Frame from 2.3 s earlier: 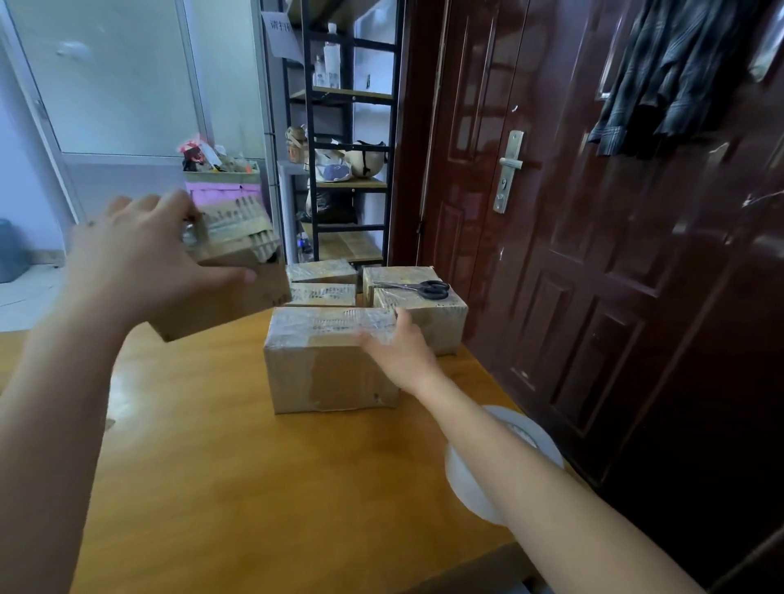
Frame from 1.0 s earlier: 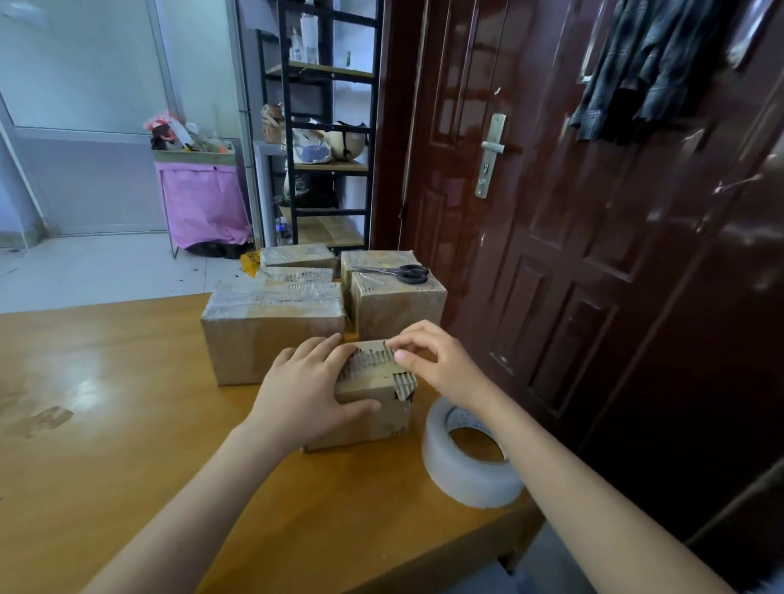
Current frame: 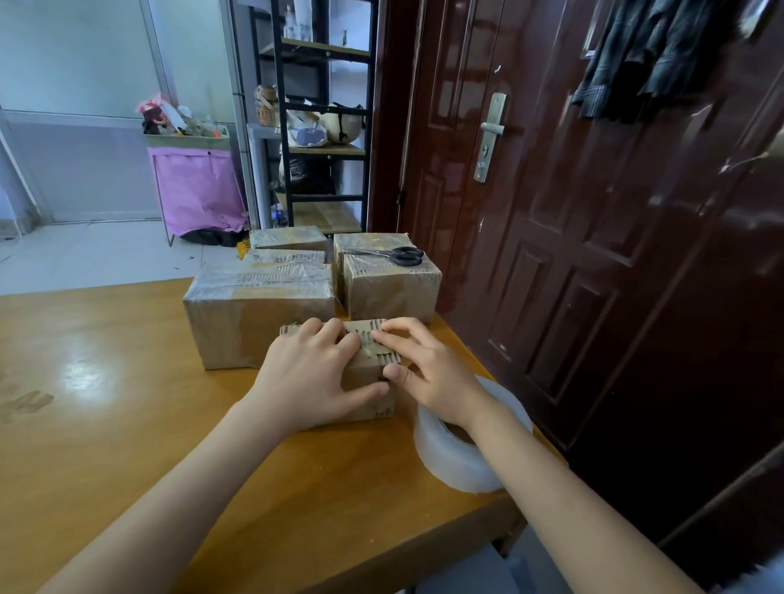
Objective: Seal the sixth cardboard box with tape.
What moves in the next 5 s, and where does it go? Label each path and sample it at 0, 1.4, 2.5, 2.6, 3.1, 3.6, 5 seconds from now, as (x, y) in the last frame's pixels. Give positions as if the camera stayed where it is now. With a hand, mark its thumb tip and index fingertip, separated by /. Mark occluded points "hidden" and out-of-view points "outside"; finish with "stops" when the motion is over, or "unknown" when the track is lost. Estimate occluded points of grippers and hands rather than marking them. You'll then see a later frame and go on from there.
small cardboard box: (353, 371) (373, 417) (455, 487) stops
roll of clear packing tape: (470, 436) (546, 430) (621, 376) (622, 373) (664, 391) (614, 373) (594, 473)
left hand: (388, 378)/(347, 352) (377, 351)/(370, 342) (538, 306)/(541, 327) (539, 296)/(542, 318) (561, 240)/(561, 267) (471, 293)/(477, 292) (387, 331)/(384, 348)
right hand: (381, 356)/(373, 328) (539, 462)/(529, 399) (660, 406)/(596, 344) (658, 398)/(596, 341) (651, 394)/(628, 330) (642, 377)/(686, 315) (607, 444)/(529, 394)

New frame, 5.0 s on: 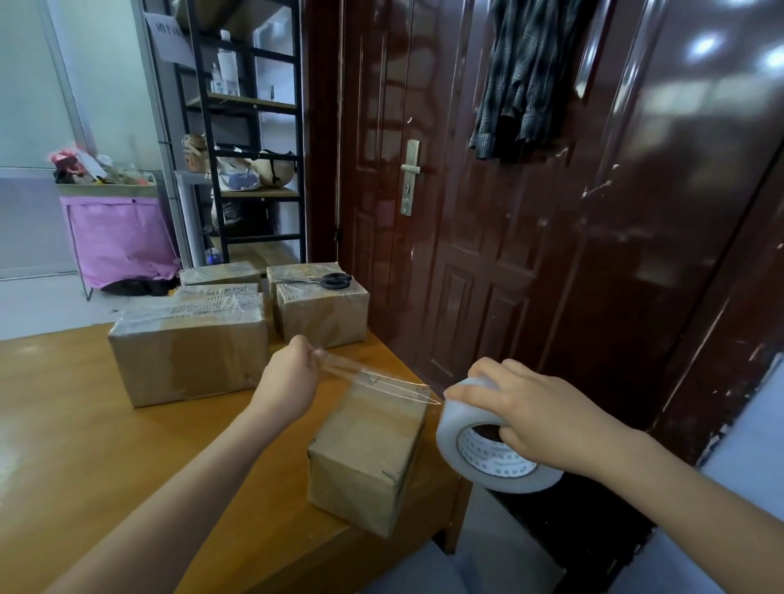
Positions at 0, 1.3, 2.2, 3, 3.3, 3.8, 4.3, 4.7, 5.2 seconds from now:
small cardboard box: (366, 453) (382, 462) (385, 432) (389, 413) (358, 415) (357, 428) (354, 413) (363, 415) (371, 399)
roll of clear packing tape: (496, 438) (485, 446) (405, 326) (527, 457) (466, 422) (452, 427) (394, 320) (361, 313) (495, 453)
left hand: (316, 344)/(315, 361) (441, 439)/(404, 359) (425, 397)/(381, 381) (402, 383)/(373, 375) (358, 376)/(353, 386) (403, 410)/(379, 368) (371, 367)/(364, 366) (386, 386)/(344, 343) (385, 386)/(346, 343)
right hand: (501, 411)/(437, 379) (479, 407)/(427, 377) (414, 341)/(426, 274) (530, 435)/(453, 400) (476, 408)/(402, 366) (454, 410)/(396, 360) (400, 309)/(388, 254) (373, 334)/(368, 267) (499, 437)/(436, 390)

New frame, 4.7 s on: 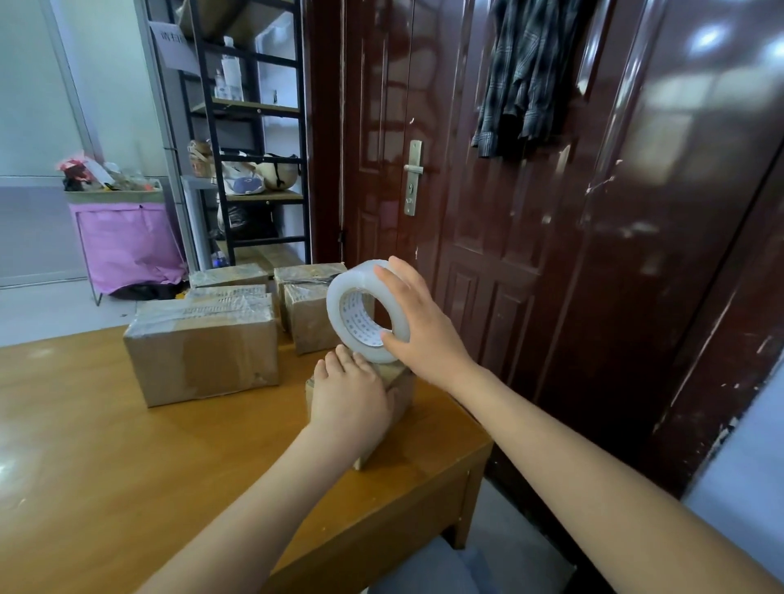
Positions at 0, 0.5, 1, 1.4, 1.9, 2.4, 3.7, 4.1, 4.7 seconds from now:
small cardboard box: (374, 410) (380, 395) (368, 402) (361, 405) (373, 411) (389, 407) (384, 389) (364, 396) (373, 411)
roll of clear packing tape: (369, 311) (504, 446) (478, 409) (465, 427) (462, 410) (426, 326) (498, 440) (461, 425) (464, 424)
left hand: (395, 382)/(353, 341) (393, 382)/(355, 340) (379, 353)/(369, 373) (362, 358)/(359, 372) (404, 395)/(381, 350) (388, 357)/(389, 340) (393, 346)/(375, 363) (365, 353)/(355, 372) (415, 400)/(387, 345)
right hand: (381, 331)/(375, 265) (508, 430)/(444, 385) (482, 398)/(424, 352) (462, 410)/(403, 373) (443, 389)/(427, 335) (422, 302)/(408, 255) (495, 439)/(432, 380) (455, 418)/(397, 381) (460, 418)/(456, 364)

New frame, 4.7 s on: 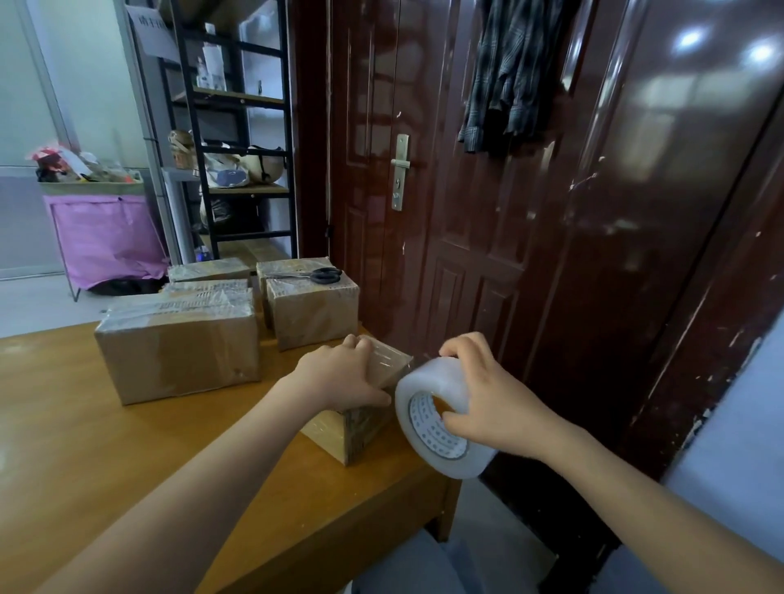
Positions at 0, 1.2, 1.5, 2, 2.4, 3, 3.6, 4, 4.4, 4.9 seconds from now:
small cardboard box: (355, 407) (372, 406) (365, 405) (358, 379) (340, 380) (332, 366) (341, 352) stops
roll of clear packing tape: (445, 418) (387, 317) (427, 349) (473, 426) (421, 402) (396, 386) (415, 402) (414, 397) stops
black-handled scissors: (312, 276) (312, 276) (312, 276) (312, 276) (312, 276) (312, 276) (312, 276) (312, 275) (343, 264) (439, 333)
left hand: (397, 395)/(370, 340) (386, 376)/(351, 327) (393, 380)/(356, 332) (377, 344)/(354, 351) (335, 333)/(336, 307) (364, 327)/(354, 313) (381, 346)/(351, 306) (382, 339)/(352, 306) stops
right hand: (440, 412)/(437, 358) (391, 335)/(396, 270) (439, 355)/(417, 282) (456, 413)/(405, 362) (393, 378)/(363, 347) (375, 373)/(346, 322) (342, 263)/(344, 266) (333, 279)/(337, 280) (360, 264)/(355, 253) (448, 349)/(452, 308)

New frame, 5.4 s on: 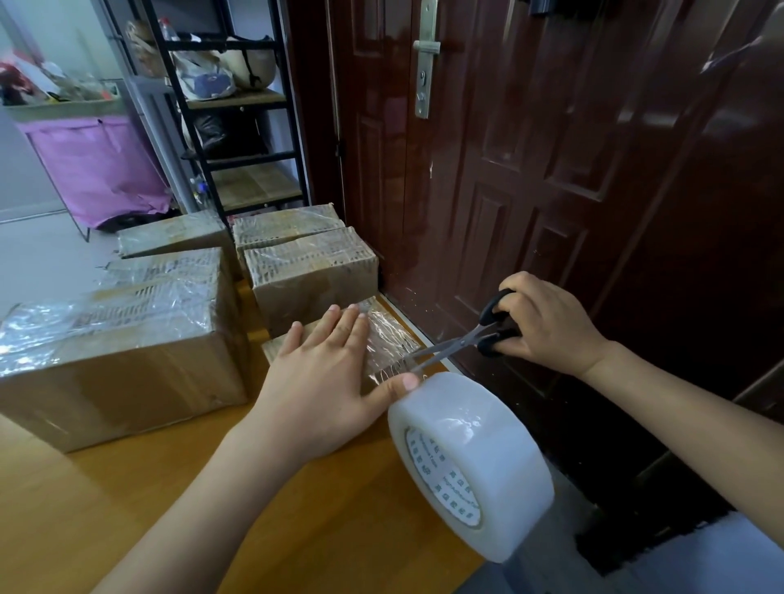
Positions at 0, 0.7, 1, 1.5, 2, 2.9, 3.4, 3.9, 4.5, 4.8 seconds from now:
small cardboard box: (355, 358) (355, 358) (355, 358) (355, 358) (355, 358) (362, 367) (347, 399) (349, 400) (373, 417) (377, 399)
roll of clear packing tape: (469, 464) (471, 464) (472, 465) (470, 464) (465, 461) (479, 498) (496, 508) (508, 522) (542, 525) (530, 554)
black-handled scissors: (472, 338) (488, 283) (360, 206) (323, 244) stops
left hand: (417, 377)/(369, 297) (414, 377)/(368, 300) (414, 379)/(368, 299) (415, 376)/(367, 299) (416, 381)/(365, 303) (403, 363)/(366, 300) (263, 333)/(296, 306) (320, 420)/(286, 343) (324, 440)/(263, 331) (341, 394)/(321, 315)
right hand: (483, 338)/(496, 301) (494, 296)/(505, 265) (375, 227)/(392, 214) (329, 211)/(336, 209) (413, 368)/(449, 371) (428, 389)/(431, 401) (452, 396)/(457, 410) (468, 407)/(470, 423) (553, 417)/(555, 435) (521, 430)/(522, 453)

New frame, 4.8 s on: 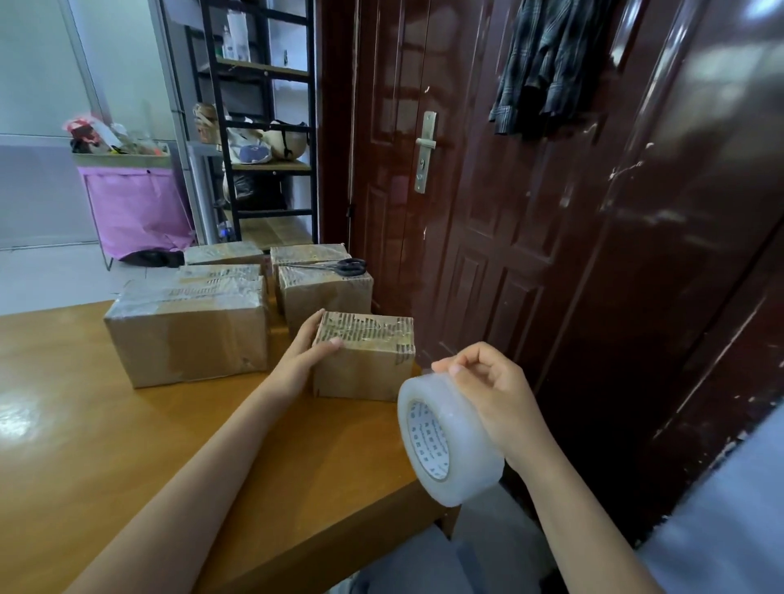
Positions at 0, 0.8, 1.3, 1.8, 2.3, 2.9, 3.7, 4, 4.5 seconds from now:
small cardboard box: (364, 355) (389, 375) (406, 385) stops
roll of clear packing tape: (448, 438) (479, 434) (539, 438) (566, 422) (541, 377) (509, 322) (522, 387) (510, 393) (497, 405)
left hand: (343, 341)/(331, 308) (357, 381)/(371, 330) (429, 392)/(394, 363) (535, 365)/(522, 374) (493, 298)/(487, 312) (423, 295)/(428, 311) (318, 360)/(322, 380) (307, 363)/(314, 383) (332, 391)/(332, 407)
right hand: (449, 366)/(447, 377) (476, 367)/(474, 382) (502, 356)/(502, 375) (526, 342)/(528, 356) (511, 327)/(497, 280) (529, 338)/(560, 279) (556, 375)/(513, 335) (547, 377)/(501, 341) (526, 391)/(479, 356)

